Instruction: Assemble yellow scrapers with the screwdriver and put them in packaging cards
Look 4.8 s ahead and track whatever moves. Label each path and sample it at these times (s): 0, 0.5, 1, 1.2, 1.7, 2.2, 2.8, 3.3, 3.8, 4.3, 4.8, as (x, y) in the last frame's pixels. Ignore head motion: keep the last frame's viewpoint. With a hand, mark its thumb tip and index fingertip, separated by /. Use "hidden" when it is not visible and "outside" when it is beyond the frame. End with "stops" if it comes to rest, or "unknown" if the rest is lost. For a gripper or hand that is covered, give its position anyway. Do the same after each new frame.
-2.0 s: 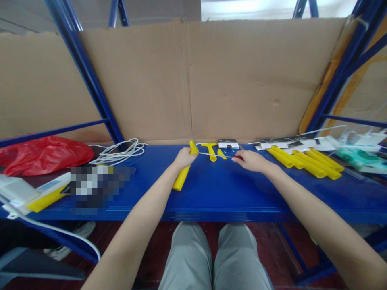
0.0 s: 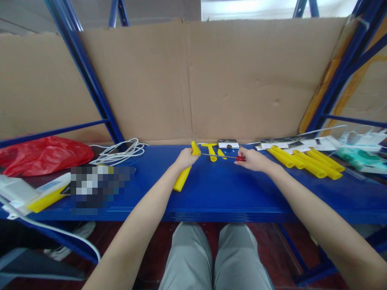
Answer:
yellow scraper: (186, 171) (186, 170) (186, 171) (186, 171) (195, 171) (204, 165) (196, 167) (196, 167) (197, 168) (193, 168) (189, 168)
red-handled screwdriver: (232, 158) (233, 158) (232, 165) (230, 167) (228, 164) stops
left hand: (197, 156)/(198, 157) (197, 157)/(198, 157) (196, 156)/(197, 157) (197, 156)/(197, 157) (208, 155)/(209, 157) (215, 148)/(217, 149) (206, 149)/(205, 150) (206, 150)/(205, 150) (207, 151)/(207, 151) (203, 150)/(202, 151) (195, 155)/(197, 153)
right hand: (236, 162)/(238, 159) (236, 161)/(240, 162) (239, 168)/(241, 167) (234, 168)/(236, 168) (219, 157)/(218, 156) (219, 145)/(218, 148) (234, 147)/(234, 151) (237, 152)/(236, 156) (239, 152)/(236, 155) (242, 153)/(234, 153) (240, 151)/(241, 154)

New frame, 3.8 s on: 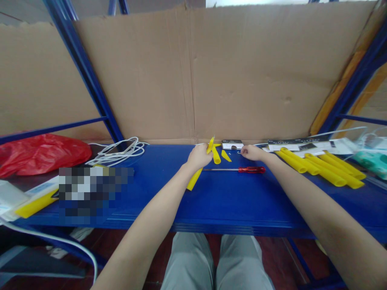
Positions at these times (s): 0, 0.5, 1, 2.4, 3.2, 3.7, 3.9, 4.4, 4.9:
yellow scraper: (199, 170) (195, 170) (190, 170) (191, 173) stops
red-handled screwdriver: (235, 170) (235, 170) (235, 170) (236, 156) stops
left hand: (210, 152)/(210, 152) (206, 151)/(205, 152) (197, 156)/(199, 154) stops

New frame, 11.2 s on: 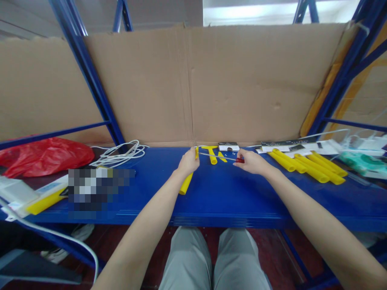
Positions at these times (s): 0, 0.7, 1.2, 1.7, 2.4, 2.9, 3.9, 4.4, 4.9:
red-handled screwdriver: (230, 160) (230, 158) (230, 158) (230, 159) (231, 160) (231, 161) (231, 160) (234, 166) (228, 169)
right hand: (235, 163)/(238, 161) (236, 162)/(238, 160) (236, 162)/(237, 159) (236, 163)/(238, 160) (235, 161)/(239, 165) (234, 163)/(238, 166) (234, 164)/(239, 162) (238, 170)/(241, 169) (229, 166)/(229, 165)

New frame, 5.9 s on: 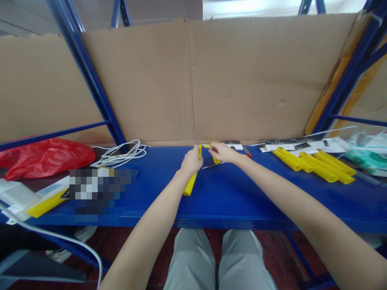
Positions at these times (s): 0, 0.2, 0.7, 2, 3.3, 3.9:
metal scraper blade: hidden hidden hidden (211, 149) hidden (249, 150)
left hand: (200, 157)/(200, 151) (200, 157)/(199, 151) (201, 158)/(200, 151) (211, 156)/(211, 150) stops
right hand: (211, 151)/(211, 153) (231, 149)/(230, 152) (235, 151)/(233, 152) (222, 149)/(223, 155) unknown

